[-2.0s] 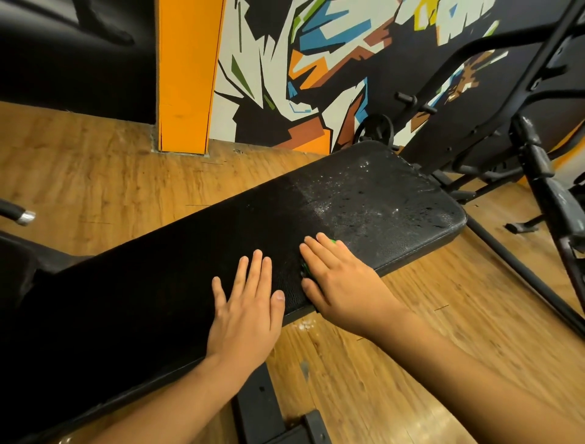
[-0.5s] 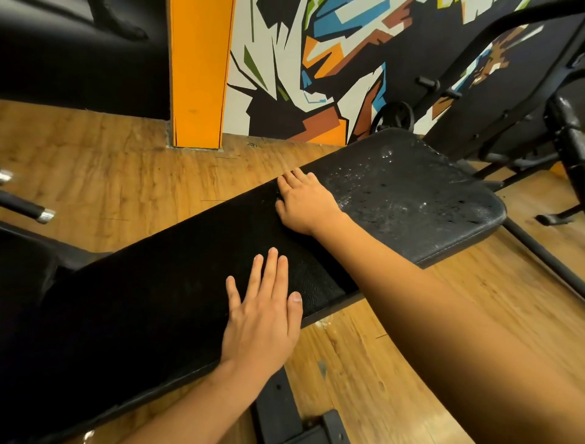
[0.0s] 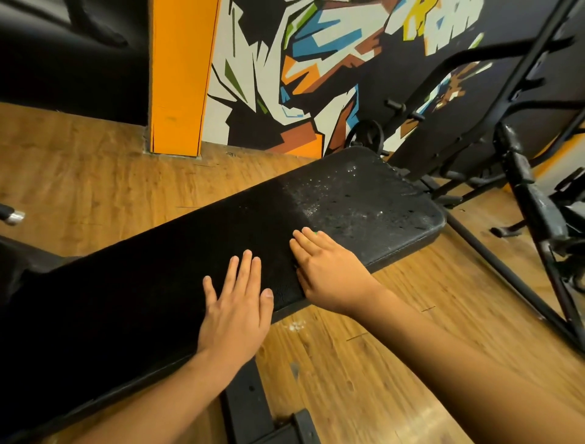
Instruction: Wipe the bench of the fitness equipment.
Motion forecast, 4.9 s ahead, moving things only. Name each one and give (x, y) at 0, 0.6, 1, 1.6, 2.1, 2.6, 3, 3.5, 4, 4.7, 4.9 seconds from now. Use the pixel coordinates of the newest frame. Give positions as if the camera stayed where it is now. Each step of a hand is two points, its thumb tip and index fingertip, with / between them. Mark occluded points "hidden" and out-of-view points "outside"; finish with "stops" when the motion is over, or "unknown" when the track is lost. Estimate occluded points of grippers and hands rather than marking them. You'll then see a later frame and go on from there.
left hand: (267, 288)/(254, 256) (265, 288)/(253, 262) (266, 286)/(254, 262) (265, 286)/(255, 258) (266, 287)/(254, 260) (265, 288)/(254, 260) (268, 286)/(257, 258) (267, 286)/(256, 268) (266, 284)/(255, 259) stops
right hand: (298, 269)/(294, 239) (277, 235)/(282, 206) (282, 238)/(287, 208) (257, 193)/(264, 173) (300, 260)/(301, 227) (288, 232)/(294, 205) (287, 230)/(291, 202) (262, 181)/(269, 162) (290, 232)/(294, 204) (291, 221)/(294, 197) (301, 234)/(302, 206)

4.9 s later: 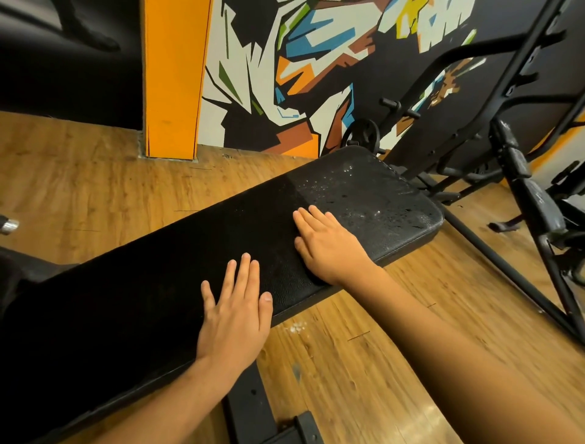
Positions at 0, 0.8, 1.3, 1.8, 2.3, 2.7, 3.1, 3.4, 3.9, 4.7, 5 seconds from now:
left hand: (265, 291)/(253, 262) (264, 291)/(252, 260) (265, 290)/(253, 261) (265, 291)/(252, 261) (264, 291)/(252, 269) (264, 288)/(253, 268) (265, 290)/(252, 263) (304, 281)/(284, 243) (322, 296)/(304, 258) (322, 290)/(304, 260) (322, 287)/(304, 259)
right hand: (299, 236)/(299, 208) (266, 184)/(271, 172) (301, 242)/(301, 213) (299, 228)/(299, 202) (300, 220)/(300, 196) (279, 185)/(283, 170) (303, 218)/(302, 193) (321, 234)/(319, 205) (336, 230)/(332, 203) (318, 210)/(317, 186) (292, 185)/(295, 170)

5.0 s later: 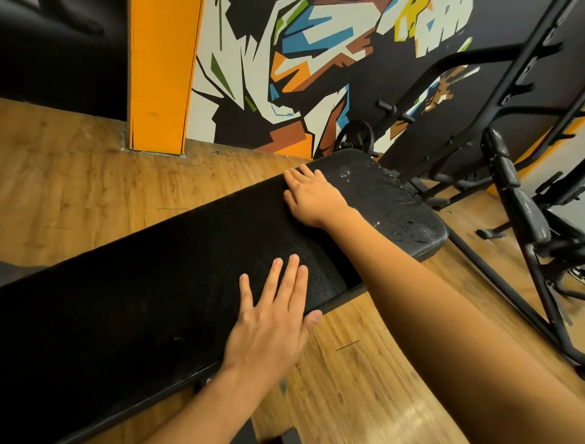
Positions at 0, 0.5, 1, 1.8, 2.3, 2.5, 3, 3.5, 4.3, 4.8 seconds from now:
right hand: (285, 190)/(288, 172) (284, 197)/(284, 175) (315, 250)/(312, 217) (316, 240)/(313, 210) (275, 185)/(280, 172) (273, 181)/(277, 166) (321, 252)/(319, 218) (316, 230)/(316, 201) (285, 181)/(292, 170) (306, 214)/(307, 188)

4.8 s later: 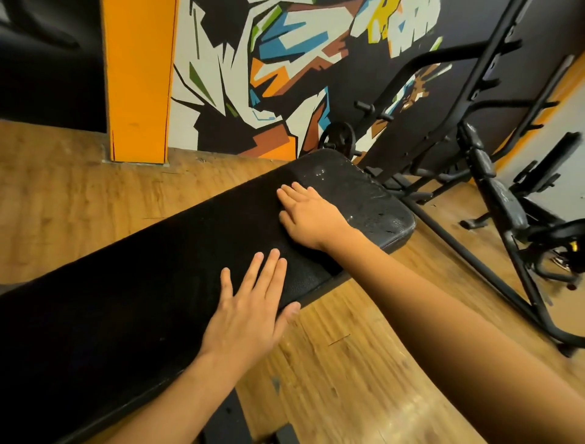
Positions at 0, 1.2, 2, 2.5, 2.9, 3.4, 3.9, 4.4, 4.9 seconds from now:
green and black cleaning cloth: hidden hidden hidden (339, 252) (343, 255) (304, 198) hidden hidden hidden
right hand: (283, 213)/(283, 188) (293, 209)/(293, 185) (305, 222)/(303, 191) (317, 225)/(313, 197) (321, 226)/(316, 198) (289, 178)/(290, 160) (304, 204)/(303, 178) (328, 224)/(324, 196) (341, 225)/(335, 196)

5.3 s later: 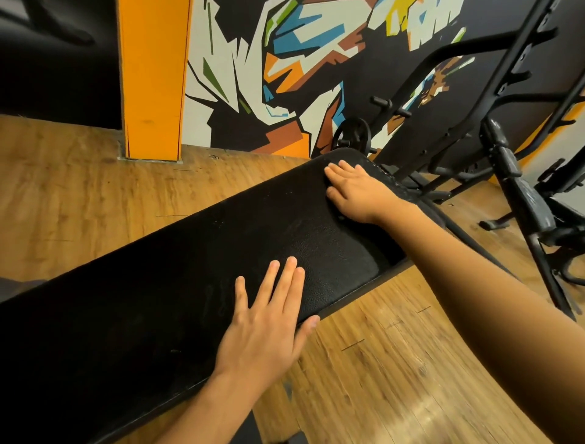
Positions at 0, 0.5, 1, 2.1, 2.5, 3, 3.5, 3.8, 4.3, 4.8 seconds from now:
green and black cleaning cloth: hidden hidden hidden hidden (339, 194) (347, 202) (397, 248) (387, 227) (374, 202) (374, 208)
right hand: (327, 186)/(326, 164) (325, 184)/(324, 163) (365, 232)/(357, 200) (356, 207)/(349, 179) (325, 170)/(326, 159) (337, 182)/(335, 161) (378, 219)/(370, 191) (371, 200)/(368, 171) (359, 181)/(355, 156) (341, 179)/(343, 152)

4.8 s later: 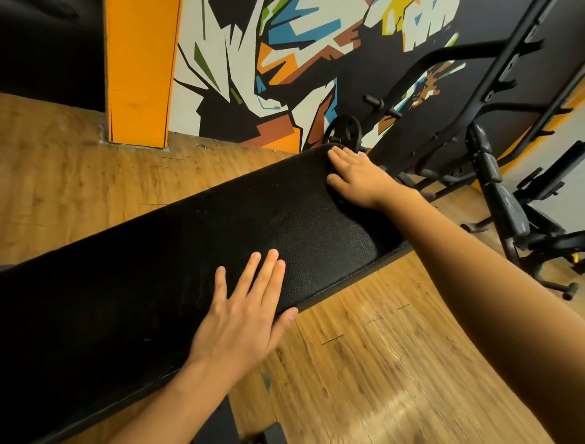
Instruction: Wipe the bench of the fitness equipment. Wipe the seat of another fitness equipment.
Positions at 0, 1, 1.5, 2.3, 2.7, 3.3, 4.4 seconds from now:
green and black cleaning cloth: (358, 204) (356, 217) (389, 200) outside outside outside (563, 122)
left hand: (291, 306)/(274, 266) (296, 295)/(281, 245) (320, 197)/(313, 175) outside outside outside (543, 112)/(538, 112)
right hand: (328, 173)/(331, 147) (343, 222)/(342, 212) (378, 194)/(375, 188) outside outside outside (560, 118)/(557, 121)

